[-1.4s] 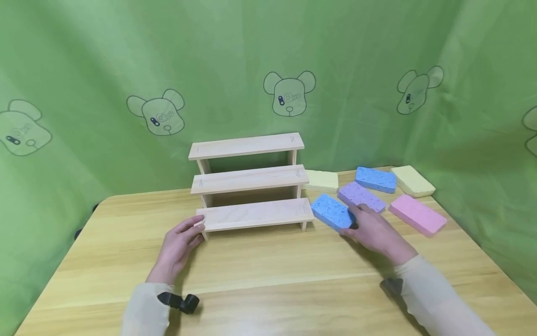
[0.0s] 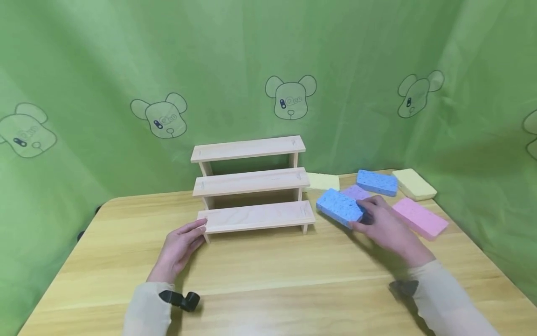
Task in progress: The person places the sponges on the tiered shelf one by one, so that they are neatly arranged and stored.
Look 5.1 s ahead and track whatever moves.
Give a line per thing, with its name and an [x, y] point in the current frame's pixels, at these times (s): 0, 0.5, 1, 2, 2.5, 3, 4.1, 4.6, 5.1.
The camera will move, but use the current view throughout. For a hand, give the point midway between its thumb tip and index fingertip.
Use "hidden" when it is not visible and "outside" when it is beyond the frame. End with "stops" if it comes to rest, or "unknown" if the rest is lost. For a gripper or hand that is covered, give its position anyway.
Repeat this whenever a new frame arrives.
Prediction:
blue sponge: [340, 207] [342, 199] [344, 190] [334, 176] [323, 172] [310, 168] [284, 166] [273, 163] [262, 159]
right hand: [365, 210] [367, 200] [371, 194] [364, 181] [354, 174] [340, 170] [313, 165] [301, 161] [291, 156]

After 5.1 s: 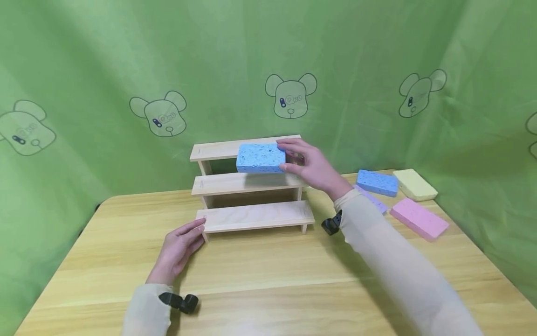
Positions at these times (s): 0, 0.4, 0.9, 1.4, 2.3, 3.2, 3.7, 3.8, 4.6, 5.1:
blue sponge: [261, 158] [257, 154] [252, 153] [246, 148] [240, 144] stops
right hand: [290, 156] [286, 153] [281, 149] [274, 144] [266, 139] [273, 139] [283, 145] [286, 146] [323, 156] [335, 167]

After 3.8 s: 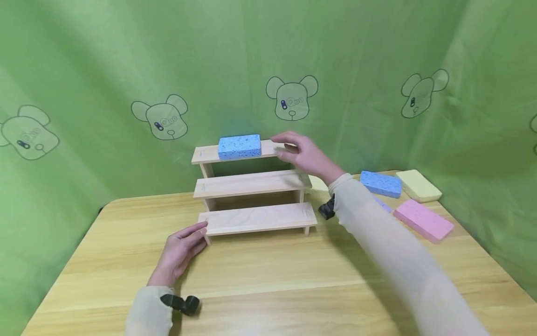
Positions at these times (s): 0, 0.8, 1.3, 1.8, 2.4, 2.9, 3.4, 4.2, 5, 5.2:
purple sponge: [382, 205] [382, 205] [382, 205] [382, 205] [382, 205] [382, 205] [382, 205] [382, 205] [360, 200] [362, 201]
right hand: [287, 148] [325, 158] [336, 168] [352, 177] [369, 180] [384, 190] [387, 200] [385, 210] stops

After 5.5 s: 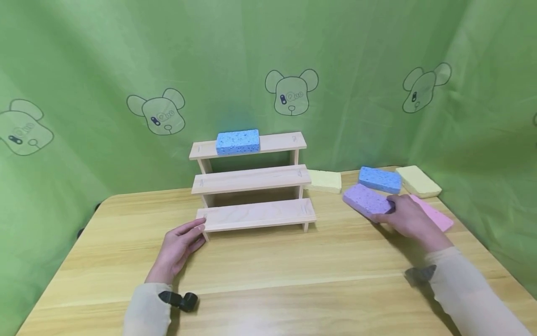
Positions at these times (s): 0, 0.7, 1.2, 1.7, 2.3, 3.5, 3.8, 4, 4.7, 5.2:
purple sponge: [368, 202] [367, 199] [361, 191] [353, 182] [342, 178] [323, 166] [316, 160] [312, 158] [297, 144] [293, 140]
right hand: [390, 206] [391, 199] [388, 192] [382, 185] [373, 181] [354, 166] [347, 159] [342, 156] [326, 142] [323, 137]

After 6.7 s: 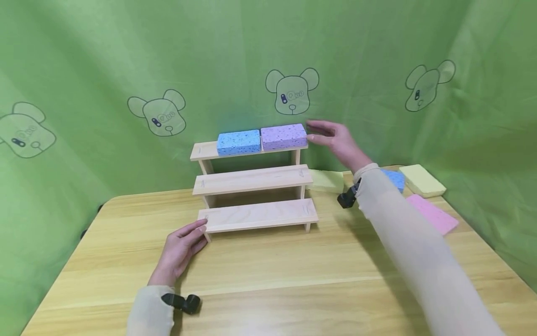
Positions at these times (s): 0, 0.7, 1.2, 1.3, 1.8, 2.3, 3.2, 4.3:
right hand: [320, 130] [342, 146] [353, 158] [355, 160] [356, 173] [354, 176] [349, 175] [350, 179]

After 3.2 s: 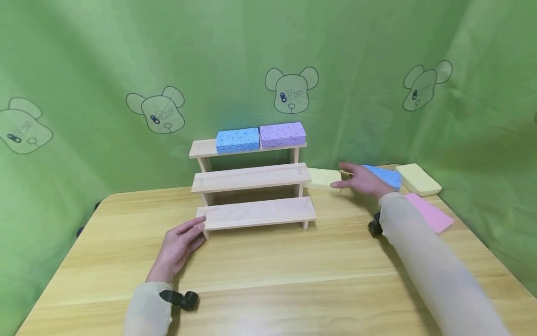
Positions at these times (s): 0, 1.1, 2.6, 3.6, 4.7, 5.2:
yellow sponge: [325, 178] [326, 180] [339, 180] [347, 178] [328, 173] [308, 173]
right hand: [347, 174] [347, 178] [364, 178] [373, 175] [357, 170] [338, 171]

